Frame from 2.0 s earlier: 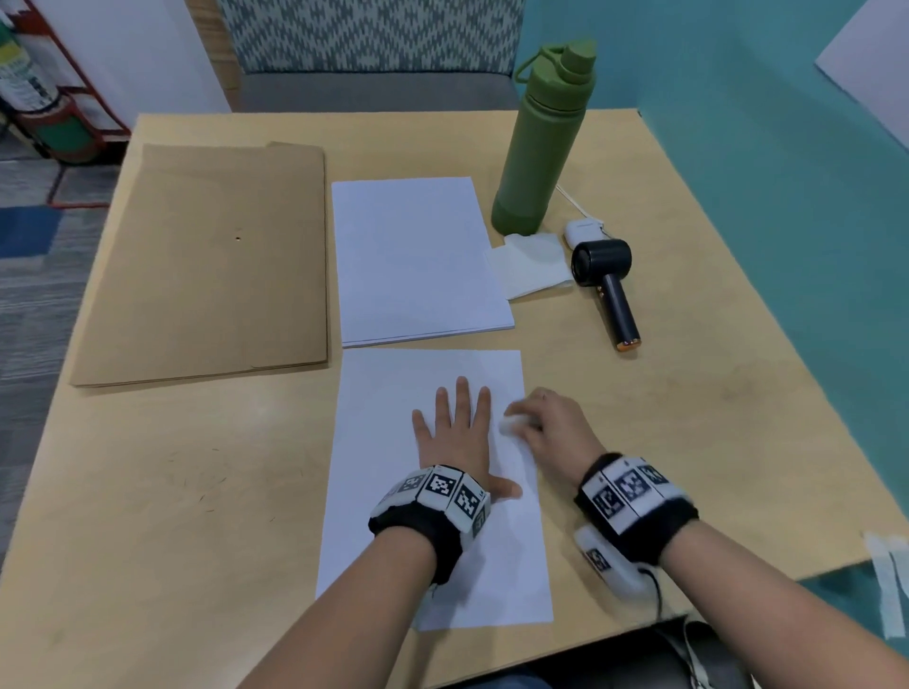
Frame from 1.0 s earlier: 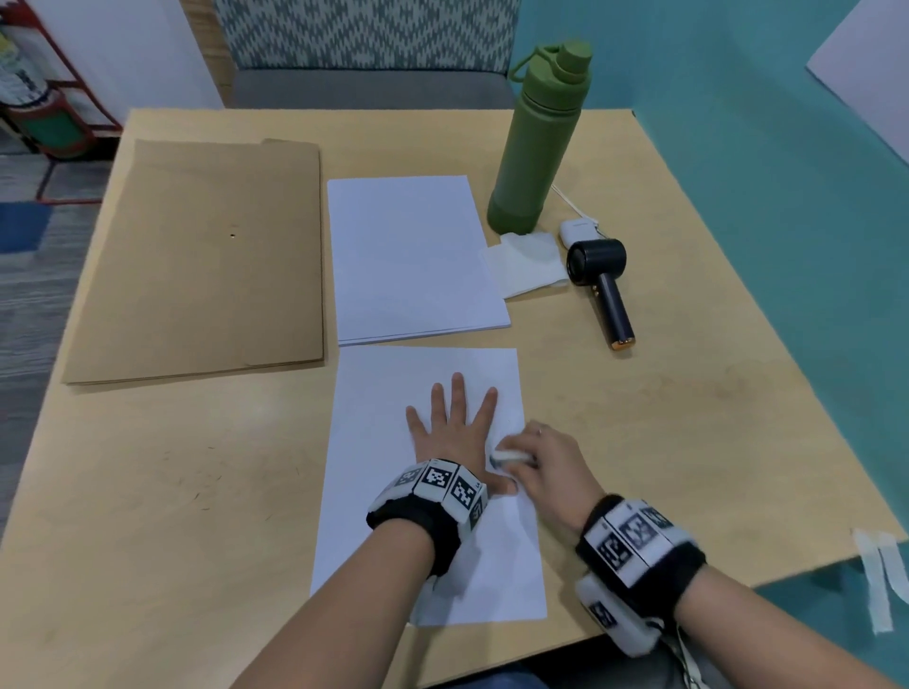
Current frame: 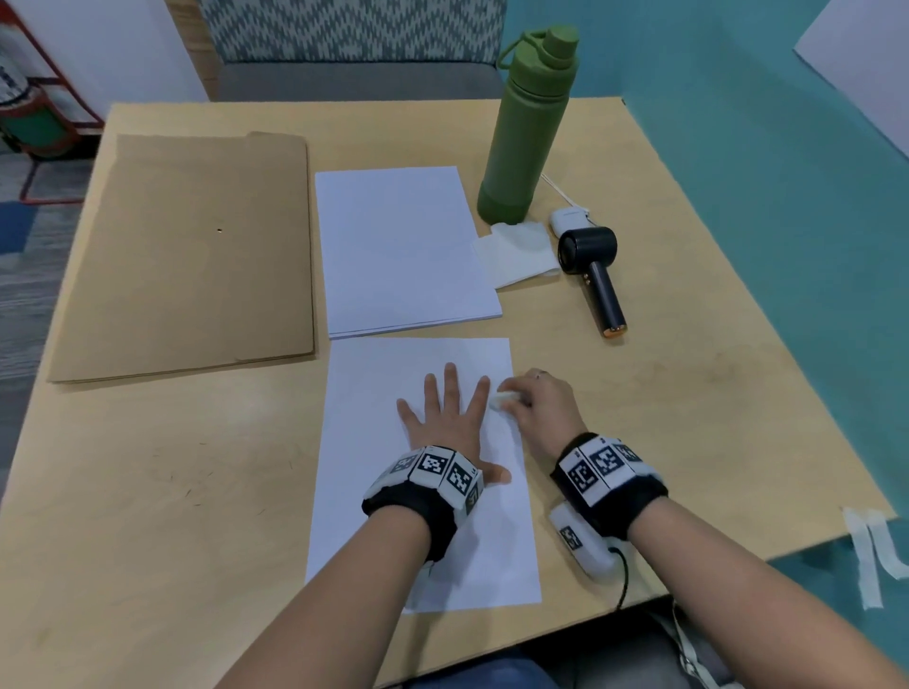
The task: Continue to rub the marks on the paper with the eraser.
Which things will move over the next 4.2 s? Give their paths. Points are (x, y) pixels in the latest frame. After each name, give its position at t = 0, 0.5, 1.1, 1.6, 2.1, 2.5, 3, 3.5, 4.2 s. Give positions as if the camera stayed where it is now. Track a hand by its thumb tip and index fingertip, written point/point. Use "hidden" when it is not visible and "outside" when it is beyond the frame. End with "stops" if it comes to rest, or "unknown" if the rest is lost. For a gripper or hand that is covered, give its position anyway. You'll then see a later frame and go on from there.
small white eraser: (504, 399) (508, 415) (500, 444) (496, 423) (510, 431) (508, 395) (481, 433) (458, 489) (473, 455)
left hand: (506, 472)/(482, 375) (506, 471)/(482, 374) (505, 470)/(481, 374) (507, 468)/(462, 369) (506, 469)/(460, 369) (436, 520)/(429, 406) (449, 527)/(436, 410) stops
right hand: (503, 398)/(497, 389) (505, 413)/(500, 404) (501, 448)/(486, 443) (492, 424)/(483, 414) (499, 434)/(492, 432) (492, 396)/(495, 402) (474, 437)/(462, 424) (445, 484)/(436, 473) (453, 454)/(468, 454)

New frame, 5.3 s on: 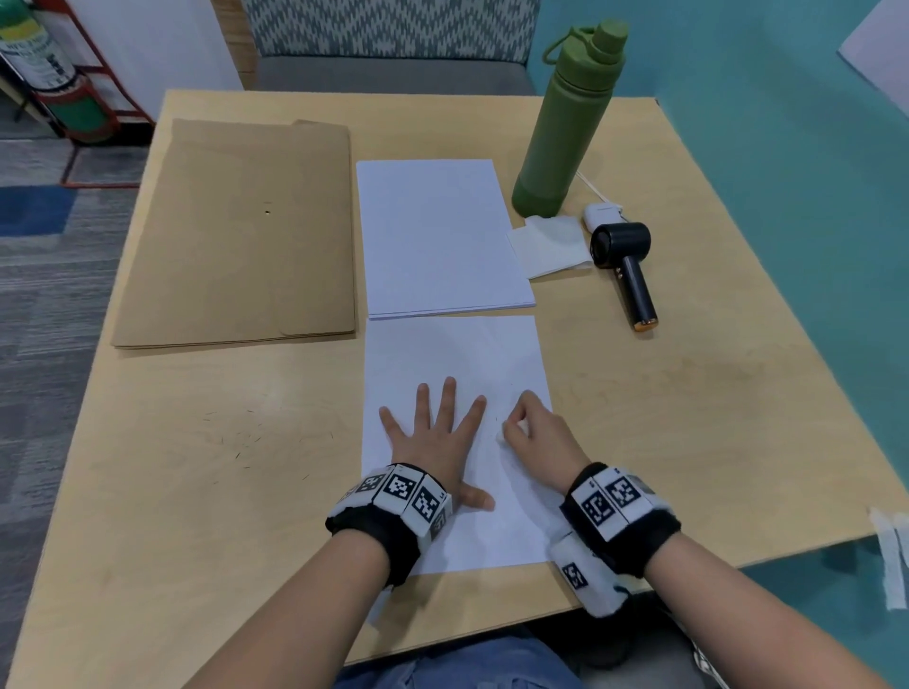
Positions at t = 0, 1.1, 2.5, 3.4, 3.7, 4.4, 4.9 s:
small white eraser: (511, 429) (524, 438) (518, 458) (525, 479) (530, 480) (546, 441) (534, 456)
left hand: (493, 502)/(479, 395) (495, 500)/(481, 393) (493, 504)/(480, 394) (511, 512)/(484, 388) stops
right hand: (503, 422)/(515, 428) (512, 430)/(522, 436) (506, 459)/(498, 455) (510, 480)/(502, 473) (515, 473)/(508, 468) (532, 437)/(528, 430) (519, 454)/(514, 444)

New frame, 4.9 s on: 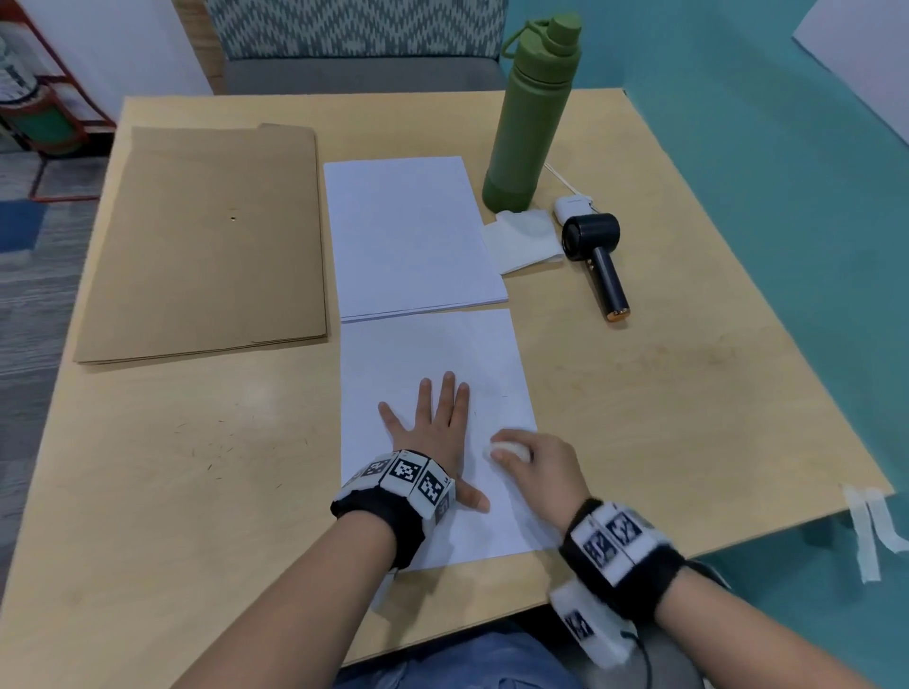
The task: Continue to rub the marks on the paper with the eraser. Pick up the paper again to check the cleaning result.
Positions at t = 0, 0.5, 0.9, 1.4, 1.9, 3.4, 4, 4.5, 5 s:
white sheet of paper: (438, 430) (438, 430) (438, 430) (438, 430) (438, 430) (339, 362) (256, 308) (243, 296) (282, 305)
small white eraser: (510, 450) (507, 463) (509, 443) (533, 433) (539, 408) (428, 334) (357, 333) (412, 280) (413, 207)
left hand: (488, 508)/(459, 385) (486, 509)/(458, 386) (486, 507)/(456, 385) (351, 404)/(356, 370) (351, 454)/(344, 401) (254, 342)/(247, 322) (169, 330)/(163, 325) (132, 301)/(141, 289) (161, 287)/(175, 274)
right hand: (494, 449)/(490, 440) (490, 461)/(486, 452) (494, 443)/(490, 434) (527, 429)/(521, 424) (526, 408)/(522, 405) (411, 349)/(411, 331) (348, 338)/(331, 326) (399, 284)/(391, 278) (435, 176)/(398, 202)

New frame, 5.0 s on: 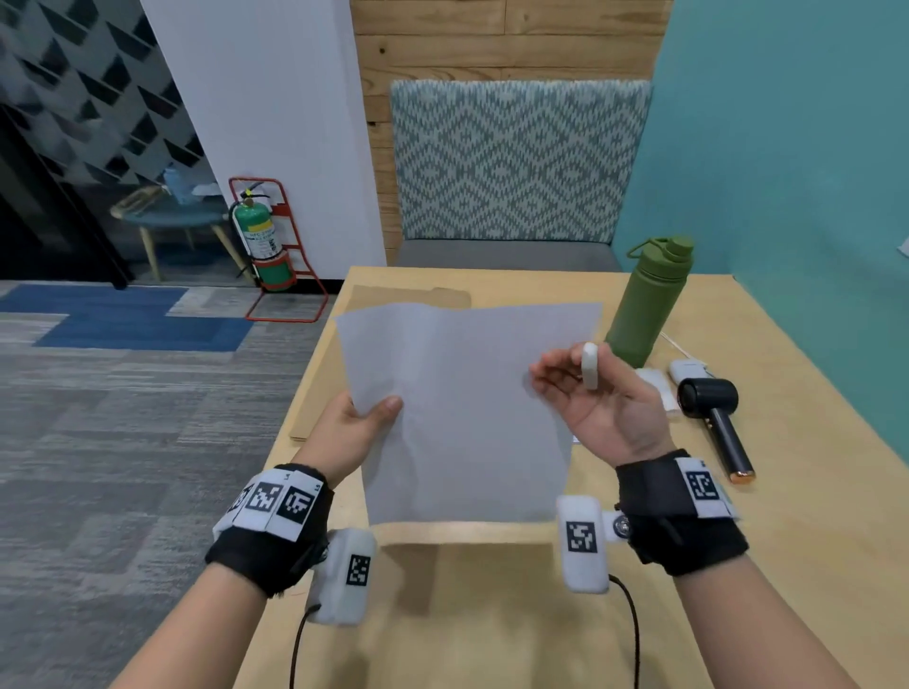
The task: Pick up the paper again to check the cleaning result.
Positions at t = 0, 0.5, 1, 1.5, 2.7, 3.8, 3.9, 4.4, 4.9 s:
white sheet of paper: (466, 416) (450, 415) (436, 384) (477, 385) (589, 599) stops
small white eraser: (589, 365) (558, 367) (490, 476) (578, 449) (681, 579) hidden hidden hidden hidden
left hand: (396, 393)/(408, 385) (384, 382)/(399, 377) (368, 372)/(375, 358) (411, 370)/(427, 362) (608, 546)/(585, 478) (625, 551)/(593, 473) stops
right hand: (609, 350)/(577, 361) (569, 363)/(535, 369) (479, 468)/(478, 482) (576, 445)/(575, 454) (674, 563)/(676, 581) (617, 506)/(611, 513) (613, 499)/(608, 506) (611, 478)/(604, 485) (621, 505)/(616, 509)

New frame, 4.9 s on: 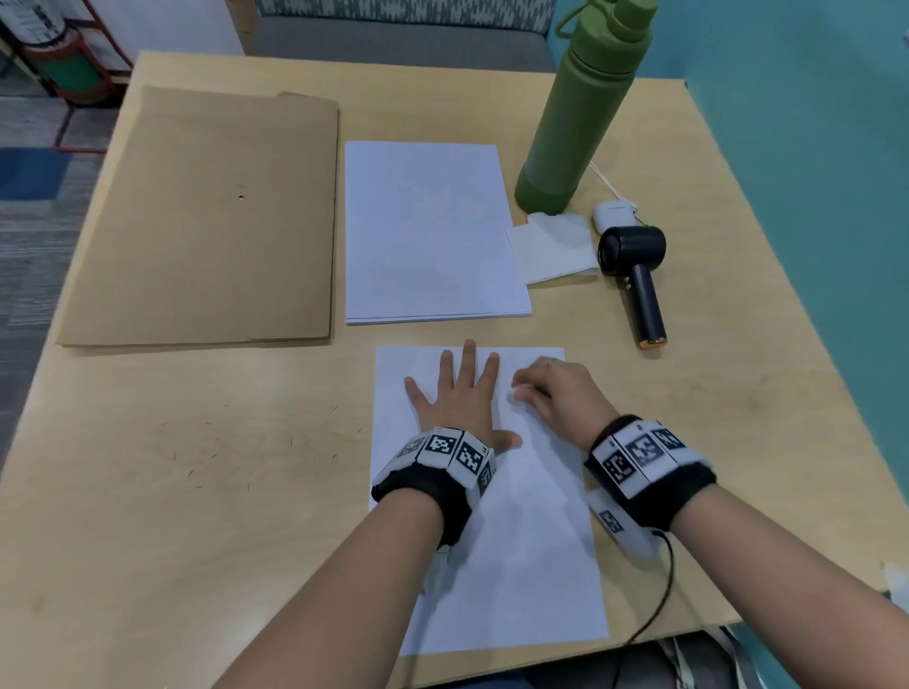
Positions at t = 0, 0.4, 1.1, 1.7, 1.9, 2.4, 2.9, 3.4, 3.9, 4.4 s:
white sheet of paper: (480, 486) (480, 486) (483, 489) (426, 393) (371, 356) (318, 324) (307, 332) (321, 341) (303, 344) (250, 316)
small white eraser: hidden hidden (572, 398) (619, 354) (601, 317) (468, 324) (444, 357) (542, 257) (516, 269) (483, 341)
left hand: (520, 435)/(492, 352) (518, 437)/(490, 352) (518, 429)/(479, 345) (334, 294)/(331, 264) (253, 252)/(257, 232) (153, 190)/(157, 141) (151, 186)/(144, 134) (175, 197)/(168, 142) (136, 209)/(127, 160) (15, 183)/outside
right hand: (519, 387)/(515, 390) (524, 398)/(518, 399) (558, 424)/(558, 417) (533, 356)/(594, 362) (517, 279)/(576, 325) (402, 276)/(368, 327) (384, 331)/(361, 364) (415, 234)/(522, 237) (451, 280)/(503, 263) (429, 343)/(477, 356)

